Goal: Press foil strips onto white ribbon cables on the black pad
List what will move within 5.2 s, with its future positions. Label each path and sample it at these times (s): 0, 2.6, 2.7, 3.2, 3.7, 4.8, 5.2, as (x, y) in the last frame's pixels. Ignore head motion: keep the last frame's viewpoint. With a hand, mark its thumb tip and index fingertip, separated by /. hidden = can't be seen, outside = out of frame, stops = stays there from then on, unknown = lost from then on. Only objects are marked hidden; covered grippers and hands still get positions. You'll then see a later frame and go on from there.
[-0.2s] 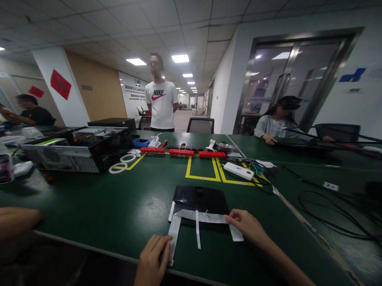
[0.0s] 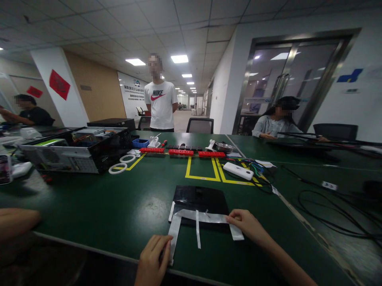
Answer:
white ribbon cable with foil strip: (201, 217) hidden (214, 206) (196, 213) stops
left hand: (169, 244)/(175, 239) (165, 233)/(172, 223) (161, 230)/(169, 221) (180, 223)/(185, 212) (199, 230)/(197, 213) (198, 236)/(199, 213) (169, 225)/(174, 219)

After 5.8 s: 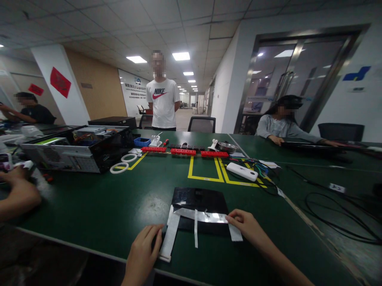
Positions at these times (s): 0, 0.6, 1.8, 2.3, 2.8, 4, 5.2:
left hand: (162, 232)/(166, 227) (161, 232)/(165, 227) (161, 233)/(165, 226) (160, 232)/(165, 227) (160, 232)/(165, 227) (204, 237)/(202, 216) (212, 252)/(203, 217)

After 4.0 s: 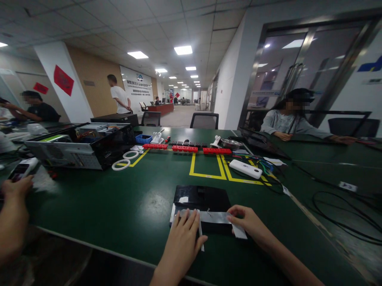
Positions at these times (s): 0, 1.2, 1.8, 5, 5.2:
white ribbon cable with foil strip: (203, 216) (205, 218) (203, 216) (269, 207) (216, 202)
left hand: (205, 235)/(204, 214) (214, 250)/(205, 215) (174, 218)/(178, 204) (152, 231)/(154, 222) (151, 230)/(153, 222)
right hand: (225, 215)/(226, 215) (228, 219)/(230, 216) (230, 213)/(232, 216) (308, 229)/(300, 223) (247, 215)/(245, 212)

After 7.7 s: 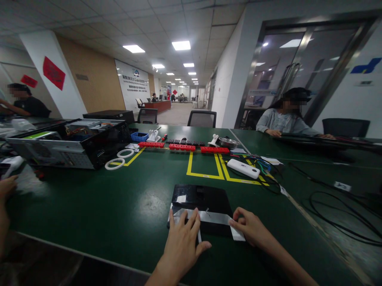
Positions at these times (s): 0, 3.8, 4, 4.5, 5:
white ribbon cable with foil strip: (202, 216) hidden (207, 205) (201, 216) (203, 217)
left hand: (212, 243)/(204, 213) (152, 233)/(157, 223) (146, 230)/(152, 221) (165, 226)/(170, 215) (213, 242)/(203, 215)

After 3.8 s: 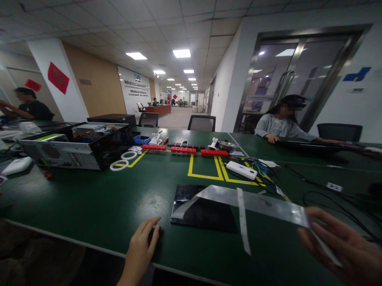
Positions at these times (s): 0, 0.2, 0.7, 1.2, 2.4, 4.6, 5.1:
white ribbon cable with foil strip: hidden (208, 201) (203, 213) (204, 214) (204, 213) hidden hidden
left hand: (158, 227)/(162, 219) (152, 225)/(157, 217) (170, 221)/(174, 211) (213, 237)/(204, 212) (188, 222)/(189, 207) (156, 225)/(158, 219) (155, 225)/(158, 219)

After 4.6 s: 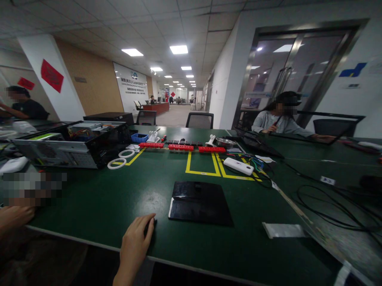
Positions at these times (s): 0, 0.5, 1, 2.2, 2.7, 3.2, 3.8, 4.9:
left hand: (154, 220)/(156, 215) (153, 221)/(156, 215) (153, 221)/(155, 215) (197, 223)/(199, 208) (201, 227)/(201, 209) (203, 230)/(201, 210) (157, 215)/(162, 211) (152, 225)/(155, 220)

